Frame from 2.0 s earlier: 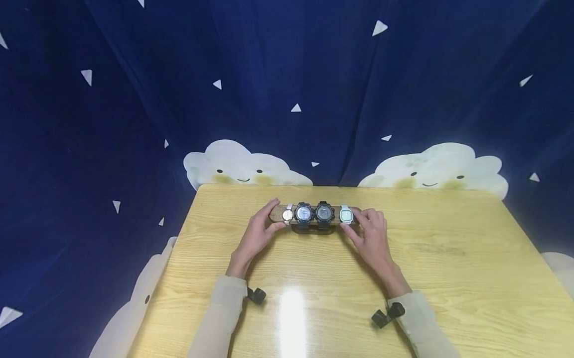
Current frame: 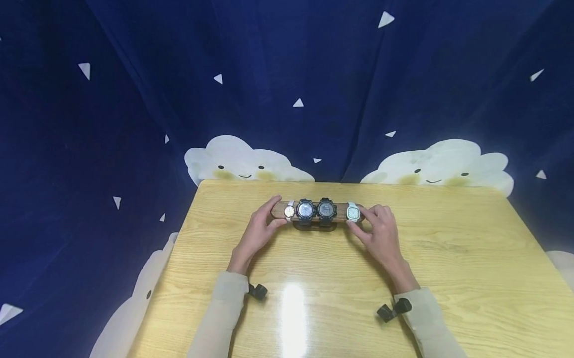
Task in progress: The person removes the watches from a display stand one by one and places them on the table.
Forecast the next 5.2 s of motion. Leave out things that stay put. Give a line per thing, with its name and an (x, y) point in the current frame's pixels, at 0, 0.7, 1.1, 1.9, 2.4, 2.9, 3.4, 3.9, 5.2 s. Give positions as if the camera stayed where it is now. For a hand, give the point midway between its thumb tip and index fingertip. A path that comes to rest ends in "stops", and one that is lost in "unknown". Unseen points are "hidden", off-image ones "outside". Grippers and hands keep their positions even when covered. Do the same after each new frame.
mint green digital watch: (353, 213) (355, 213) (357, 213) (360, 213) (362, 212) (365, 212) (368, 212) (373, 212) (385, 211)
right hand: (355, 216) (357, 216) (359, 217) (363, 216) (365, 215) (370, 215) (372, 215) (377, 214) (389, 212)

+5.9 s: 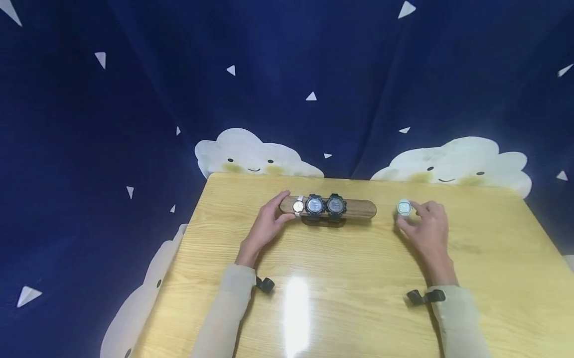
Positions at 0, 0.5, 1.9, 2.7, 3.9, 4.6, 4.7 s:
mint green digital watch: (404, 208) (398, 206) (392, 209) (395, 209) (402, 208) stops
right hand: (406, 208) (401, 205) (399, 212) (400, 215) (380, 211) (367, 211) (366, 211)

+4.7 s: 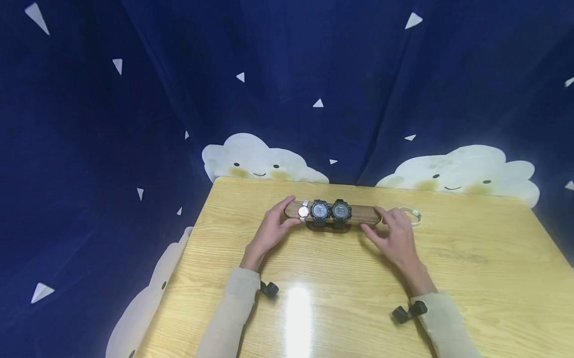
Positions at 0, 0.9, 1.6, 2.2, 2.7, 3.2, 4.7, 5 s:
right hand: (371, 218) (358, 215) (351, 215) (346, 216) stops

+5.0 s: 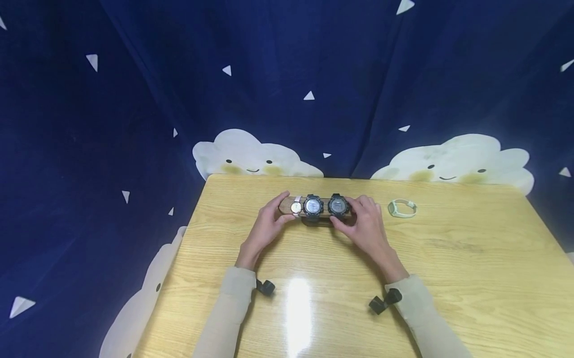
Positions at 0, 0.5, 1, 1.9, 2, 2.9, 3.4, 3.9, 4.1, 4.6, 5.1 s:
black digital sports watch: (338, 206) (341, 206) (342, 205) (348, 206) (348, 206) (355, 207) (357, 207) (362, 207) (364, 207) (366, 206) (370, 206)
right hand: (340, 209) (342, 209) (344, 210) (349, 210) (350, 210) (356, 211) (359, 211) (364, 212) (365, 211) (368, 211) (372, 210)

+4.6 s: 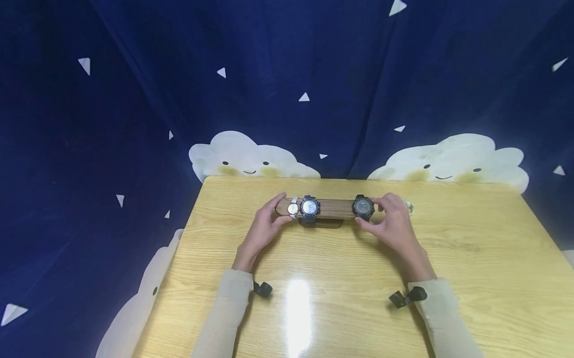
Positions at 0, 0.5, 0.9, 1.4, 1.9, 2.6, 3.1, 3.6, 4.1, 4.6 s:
black digital sports watch: (362, 207) (366, 207) (369, 206) (374, 204) (378, 203) (385, 201) (391, 200) (399, 198) (419, 196) (423, 198)
right hand: (365, 211) (369, 211) (372, 211) (377, 209) (380, 207) (388, 204) (394, 203) (402, 201) (421, 199) (425, 200)

